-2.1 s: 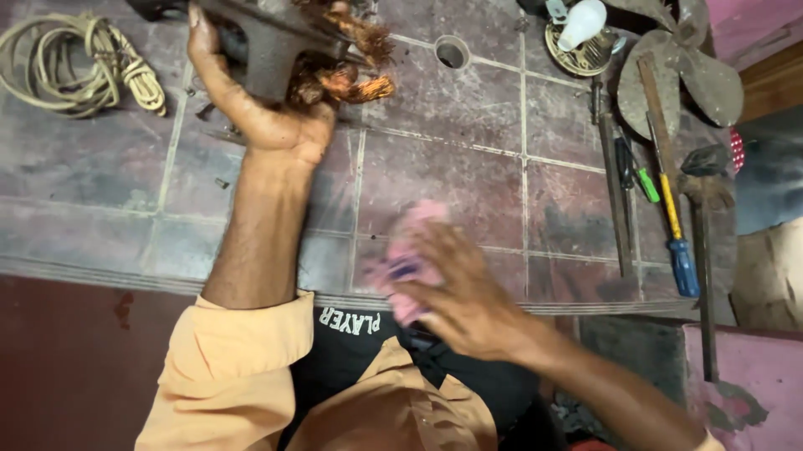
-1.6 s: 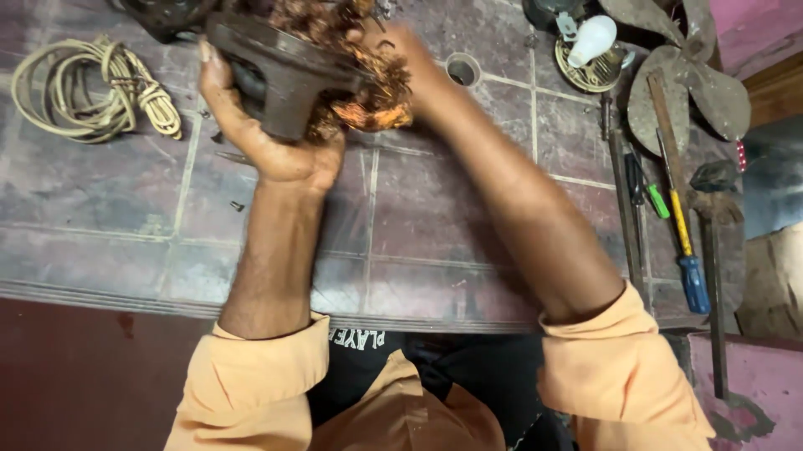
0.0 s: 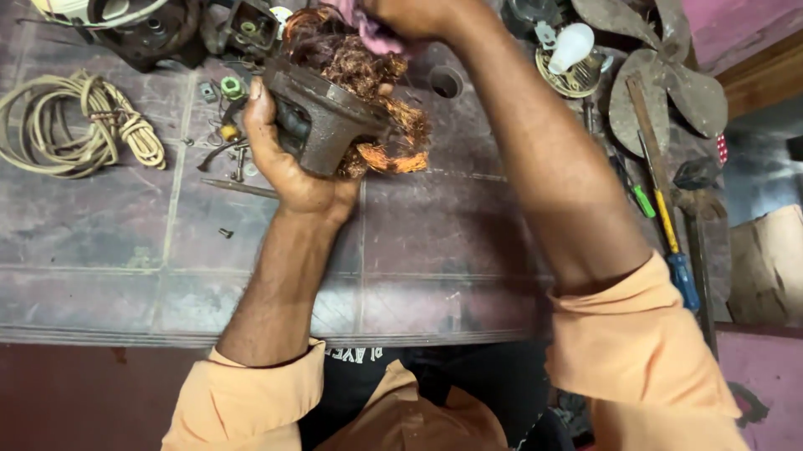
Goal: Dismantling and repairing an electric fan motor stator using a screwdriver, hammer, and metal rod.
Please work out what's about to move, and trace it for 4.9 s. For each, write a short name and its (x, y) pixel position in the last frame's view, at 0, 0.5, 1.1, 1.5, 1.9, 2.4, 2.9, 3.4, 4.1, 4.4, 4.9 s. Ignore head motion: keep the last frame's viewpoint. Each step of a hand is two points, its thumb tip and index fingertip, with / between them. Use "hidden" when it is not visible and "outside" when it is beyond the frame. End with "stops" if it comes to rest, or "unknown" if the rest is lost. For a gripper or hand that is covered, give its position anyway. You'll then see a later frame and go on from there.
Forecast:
fan motor stator with copper windings: (336, 110) (356, 115) (342, 109) (346, 105) (403, 144) (472, 156) (494, 192) (531, 207) (483, 198) (483, 197) (490, 197)
pink cloth rag: (370, 28) (550, 171) (370, 45) (405, 56) (550, 121) (563, 157) stops
left hand: (249, 95)/(298, 62) (274, 89)/(321, 61) (261, 87)/(314, 49) (273, 83)/(329, 44) (355, 106)/(394, 92) (486, 154)/(472, 107) (487, 224)/(522, 152) (533, 254)/(555, 148) (455, 240)/(507, 158) (459, 255)/(508, 152) (469, 250)/(511, 152)
right hand: outside/(369, 28) (558, 183)/(565, 134) (375, 99)/(373, 49) (434, 67)/(423, 28) (557, 146)/(571, 112) (552, 270)/(576, 236) (558, 269)/(572, 247) (548, 267)/(560, 247) (546, 263)/(557, 244) (550, 263)/(557, 248) (592, 265)/(583, 251)

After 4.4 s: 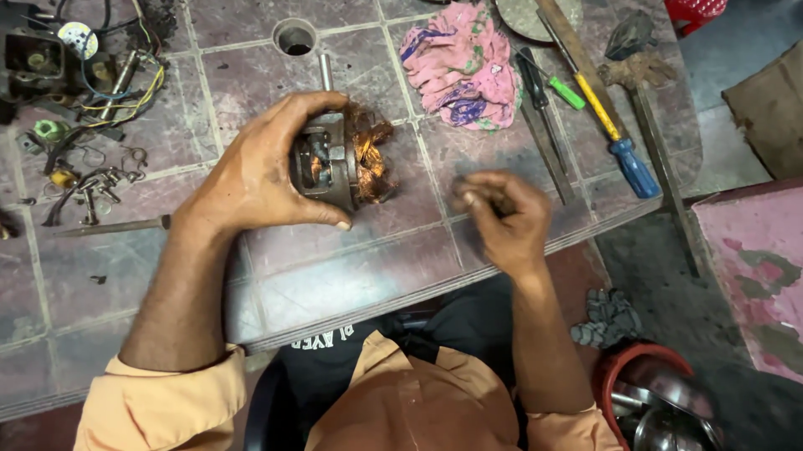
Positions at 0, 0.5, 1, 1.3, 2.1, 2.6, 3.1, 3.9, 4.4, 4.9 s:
fan motor stator with copper windings: (339, 158) (350, 154) (354, 156) (359, 159) (343, 161) (348, 160) (360, 159) stops
long yellow screwdriver with blue handle: (598, 109) (598, 109) (598, 109) (598, 109) (598, 109) (598, 109) (598, 109) (587, 129) (466, 151) (476, 141)
left hand: (344, 226)/(340, 99) (355, 216)/(348, 97) (358, 223)/(351, 99) (364, 220)/(357, 100) (357, 219)/(348, 98) (361, 221)/(350, 98) (360, 222)/(355, 98) (360, 216)/(347, 96) (361, 221)/(349, 100) (370, 215)/(349, 95)
right hand: (468, 196)/(469, 179) (511, 184)/(499, 171) (491, 193)/(470, 171) (489, 213)/(448, 190) (411, 162)/(363, 141) (436, 168)/(388, 147) (609, 143)/(591, 131) (604, 179)/(609, 166) (507, 191)/(505, 172) (394, 204)/(402, 168)

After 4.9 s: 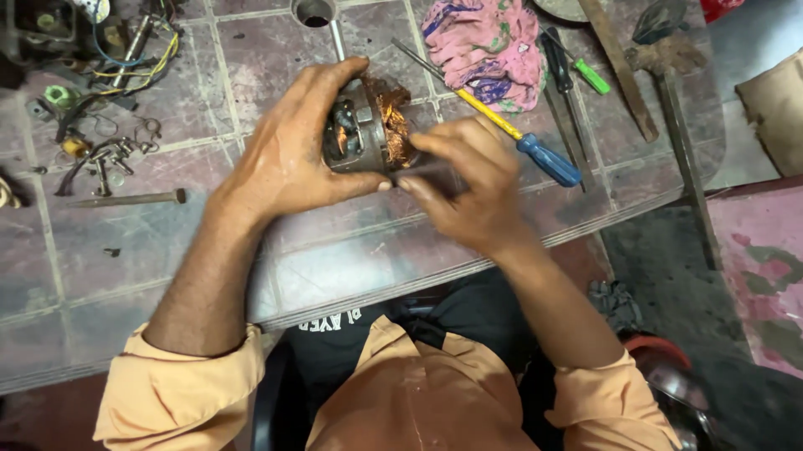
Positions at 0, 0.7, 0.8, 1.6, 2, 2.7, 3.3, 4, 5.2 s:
fan motor stator with copper windings: (365, 127) (363, 136) (367, 138) (365, 140) (367, 143) (365, 129) (342, 110) (349, 112) (381, 128)
left hand: (379, 189)/(362, 60) (375, 198)/(375, 84) (376, 202)/(377, 86) (372, 203)/(380, 90) (370, 217)/(384, 99) (367, 191)/(369, 71) (299, 90)/(335, 63) (268, 60)/(364, 68) (403, 192)/(366, 53)
right hand: (405, 178)/(416, 140) (403, 154)/(404, 142) (409, 154)/(406, 146) (398, 170)/(406, 145) (424, 168)/(418, 151) (423, 168)/(429, 119) (419, 171)/(465, 106) (400, 174)/(431, 107) (407, 164)/(434, 104)

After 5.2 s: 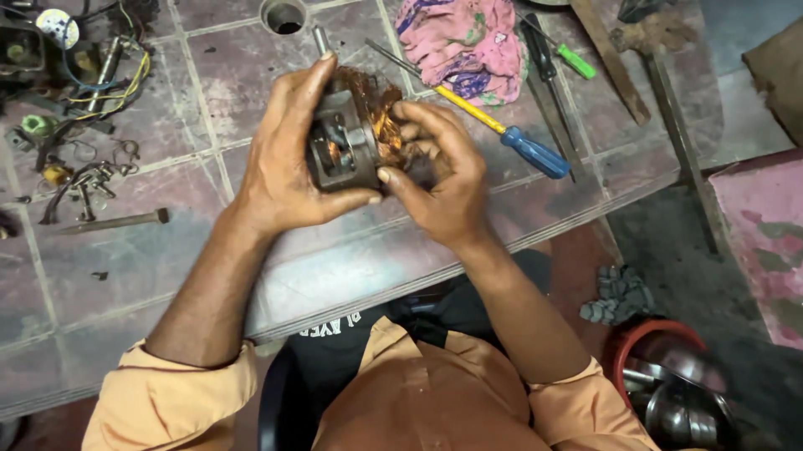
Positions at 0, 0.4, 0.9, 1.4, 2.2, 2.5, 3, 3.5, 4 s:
long yellow screwdriver with blue handle: (472, 111) (472, 111) (472, 111) (472, 111) (472, 111) (472, 111) (494, 131) (484, 242) (435, 257)
left hand: (382, 197)/(326, 61) (374, 192)/(333, 61) (378, 187)/(324, 54) (373, 197)/(331, 60) (372, 206)/(353, 69) (368, 201)/(341, 65) (366, 195)/(337, 60) (378, 160)/(324, 57) (387, 173)/(328, 70)
right hand: (385, 168)/(407, 106) (404, 173)/(409, 106) (408, 148)/(415, 112) (391, 166)/(395, 105) (394, 174)/(382, 95) (395, 185)/(381, 88) (526, 174)/(519, 141) (512, 291)/(500, 249) (459, 312)/(449, 265)

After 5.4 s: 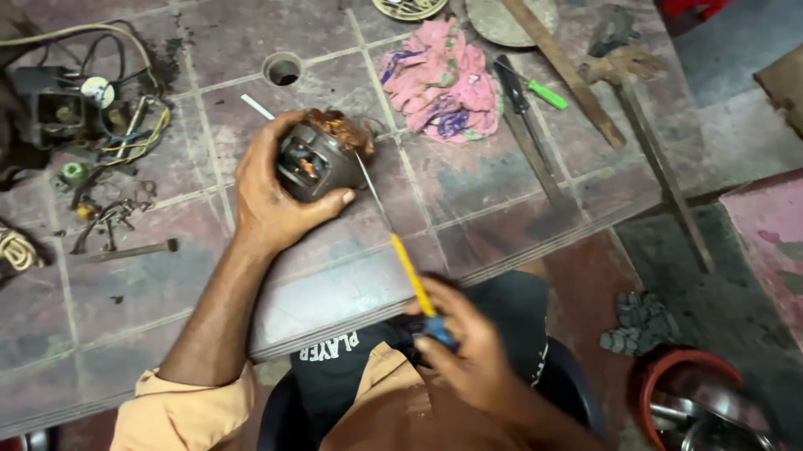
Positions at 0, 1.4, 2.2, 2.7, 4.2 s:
fan motor stator with copper windings: (320, 157) (329, 194) (327, 193) (325, 183) (337, 184)
long yellow screwdriver with blue handle: (413, 276) (517, 236) (485, 242) (435, 239) (594, 148)
left hand: (346, 191)/(293, 115) (339, 250)/(331, 151) (345, 248)/(322, 140) (351, 236)/(312, 127) (366, 231)/(306, 124)
right hand: (426, 343)/(425, 286) (576, 271)/(557, 230) (536, 281)/(524, 243) (476, 287)/(466, 253) (733, 221)/(739, 175)

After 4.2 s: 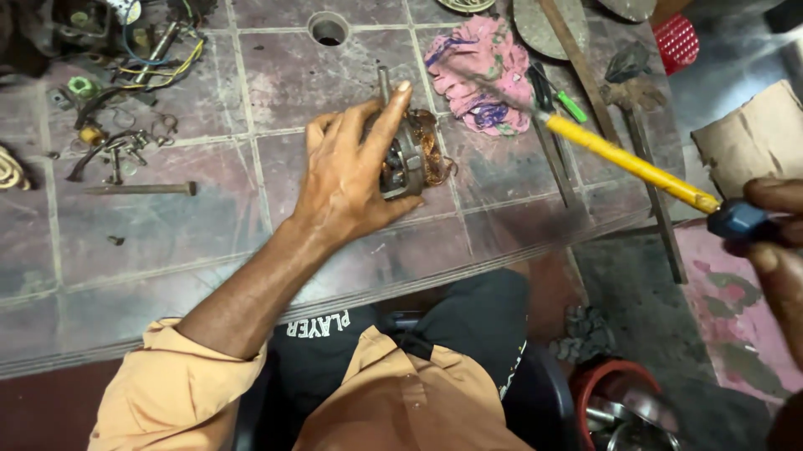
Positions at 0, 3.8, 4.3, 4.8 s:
fan motor stator with copper windings: (405, 153) (415, 178) (415, 168) (420, 177)
long yellow screwdriver with blue handle: (631, 163) hidden (565, 85) (577, 111)
left hand: (414, 206)/(401, 85) (421, 226)/(421, 120) (418, 222)/(422, 121) (423, 230)/(428, 131)

